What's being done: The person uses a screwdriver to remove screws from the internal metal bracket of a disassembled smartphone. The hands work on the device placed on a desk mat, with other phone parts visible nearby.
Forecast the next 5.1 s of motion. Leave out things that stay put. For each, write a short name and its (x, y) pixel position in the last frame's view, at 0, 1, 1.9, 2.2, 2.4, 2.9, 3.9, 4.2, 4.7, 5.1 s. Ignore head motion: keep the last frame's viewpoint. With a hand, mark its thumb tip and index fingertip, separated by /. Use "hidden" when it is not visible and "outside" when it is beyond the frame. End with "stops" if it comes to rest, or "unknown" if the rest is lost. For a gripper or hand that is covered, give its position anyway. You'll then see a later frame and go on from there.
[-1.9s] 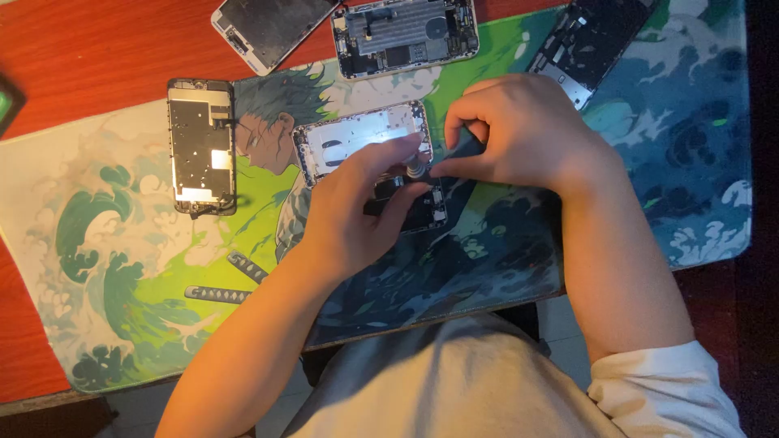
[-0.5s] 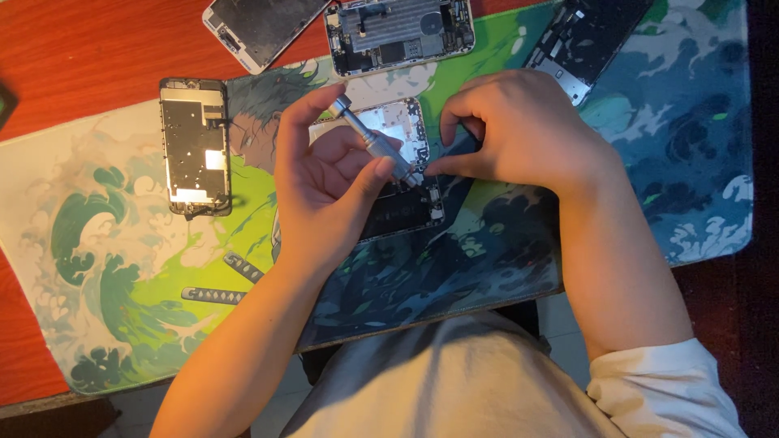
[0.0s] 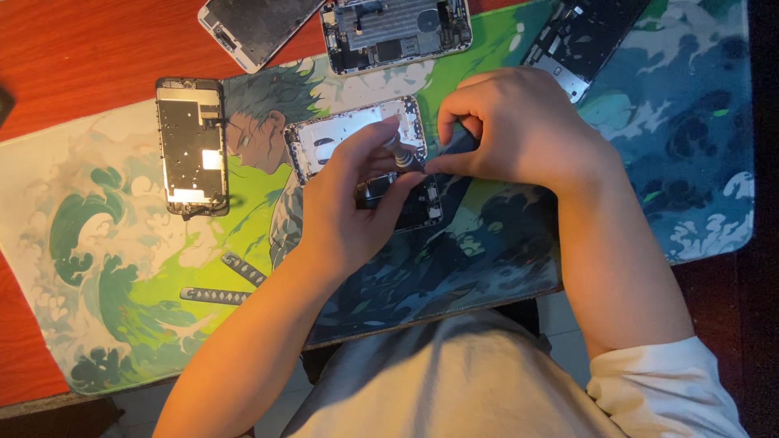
silver precision screwdriver: (403, 155) (389, 152) (393, 155) (394, 159) (401, 166) (421, 170) (429, 178) (432, 180) (327, 100) (325, 95)
left hand: (413, 176)/(389, 125) (403, 173)/(370, 128) (402, 172)/(381, 133) (407, 175)/(378, 132) (411, 181)/(390, 139) (432, 185)/(420, 142) (451, 201)/(464, 212) (432, 193)/(441, 159) (356, 119)/(298, 54) (347, 111)/(302, 63)
right hand: (432, 167)/(452, 144) (434, 187)/(426, 172) (408, 181)/(419, 171) (442, 171)/(446, 149) (426, 173)/(459, 157) (437, 169)/(461, 161) (453, 164)/(471, 170) (427, 171)/(459, 169) (427, 179)/(460, 165) (427, 178)/(459, 164)

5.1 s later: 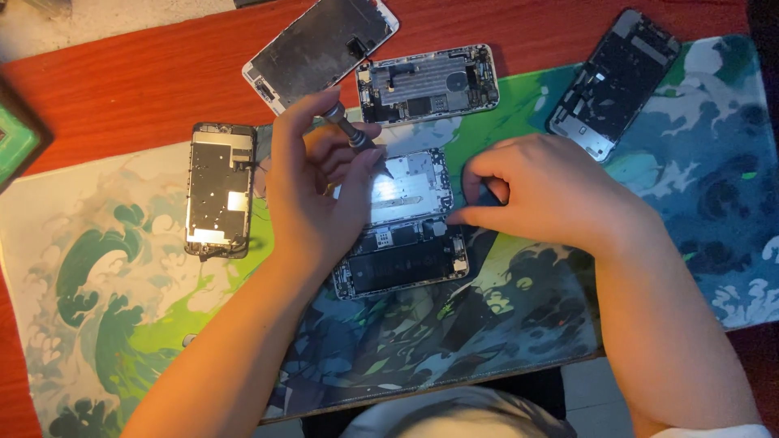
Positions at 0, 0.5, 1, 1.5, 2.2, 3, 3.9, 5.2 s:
silver precision screwdriver: (357, 136) (366, 148) (361, 148) (365, 149) (367, 155) (403, 190) (396, 192) (403, 198)
left hand: (376, 154)/(337, 105) (388, 164)/(351, 111) (379, 163)/(346, 109) (383, 163)/(351, 112) (387, 173)/(356, 116) (412, 198)/(403, 161) (408, 199)/(393, 169) (423, 218)/(388, 163)
right hand: (451, 225)/(484, 212) (439, 195)/(443, 181) (422, 198)/(417, 178) (422, 203)/(416, 185) (414, 209)/(412, 194) (414, 205)/(429, 198) (411, 213)/(412, 201) (452, 196)/(493, 195)

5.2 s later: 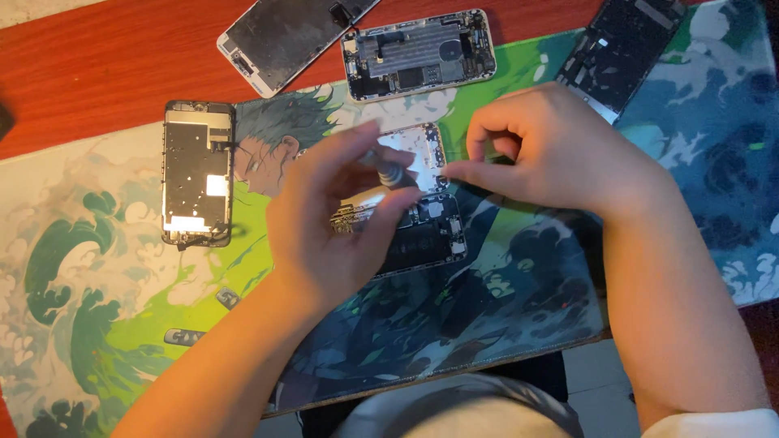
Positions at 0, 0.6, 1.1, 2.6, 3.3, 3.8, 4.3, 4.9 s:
silver precision screwdriver: (391, 173) (445, 219) (448, 217) (386, 162) (395, 171) (416, 184) (419, 188) (420, 191)
left hand: (414, 196)/(372, 133) (460, 247)/(454, 191) (458, 241)/(453, 184) (409, 186)/(356, 117) (412, 195)/(367, 135) (431, 208)/(417, 148) (433, 211)/(420, 155) (432, 213)/(425, 158)
right hand: (444, 175)/(488, 173) (464, 205)/(479, 183) (460, 206)/(480, 184) (459, 196)/(448, 188) (436, 216)/(421, 179) (456, 203)/(479, 183) stops

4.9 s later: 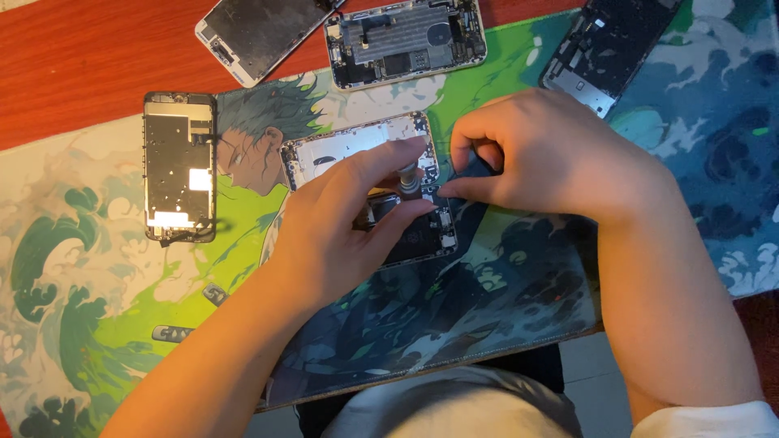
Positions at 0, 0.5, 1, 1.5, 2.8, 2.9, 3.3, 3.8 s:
silver precision screwdriver: (410, 181) (410, 183) (383, 170) (384, 170) (398, 177) (394, 176) stops
left hand: (423, 204)/(414, 147) (426, 208)/(411, 148) (405, 200)/(358, 134) (409, 197)/(364, 133) (420, 201)/(389, 146) (415, 203)/(379, 143) (408, 202)/(367, 136) (413, 199)/(373, 141)
right hand: (446, 193)/(471, 175) (446, 194)/(464, 172) (420, 215)/(425, 210) (433, 218)/(407, 177) (430, 222)/(433, 205) (422, 222)/(428, 212) (419, 212)/(428, 207) (408, 211)/(426, 209)

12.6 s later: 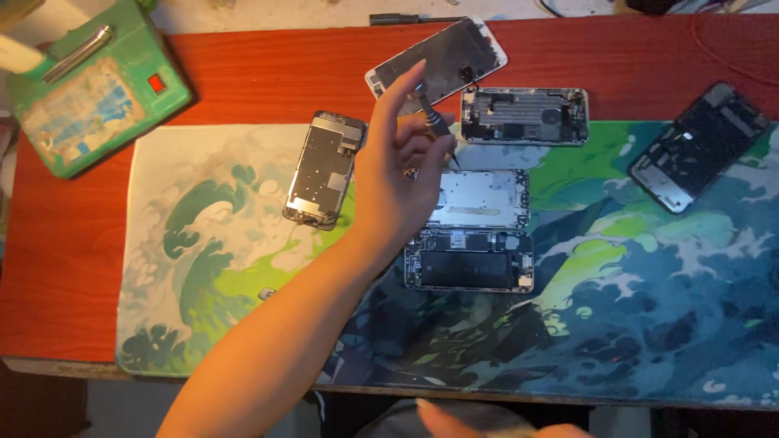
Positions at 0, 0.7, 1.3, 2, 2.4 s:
silver precision screwdriver: (436, 123) (432, 134) (439, 137) (461, 165) (428, 135)
left hand: (447, 141)/(421, 73) (441, 155)/(433, 94) (447, 159)/(440, 98) (461, 177)/(464, 135) (445, 152)/(407, 90)
right hand: (684, 427)/(625, 400) (494, 142)/(498, 137) (460, 198)/(460, 175) (460, 188)/(466, 187) (503, 179)/(495, 140)

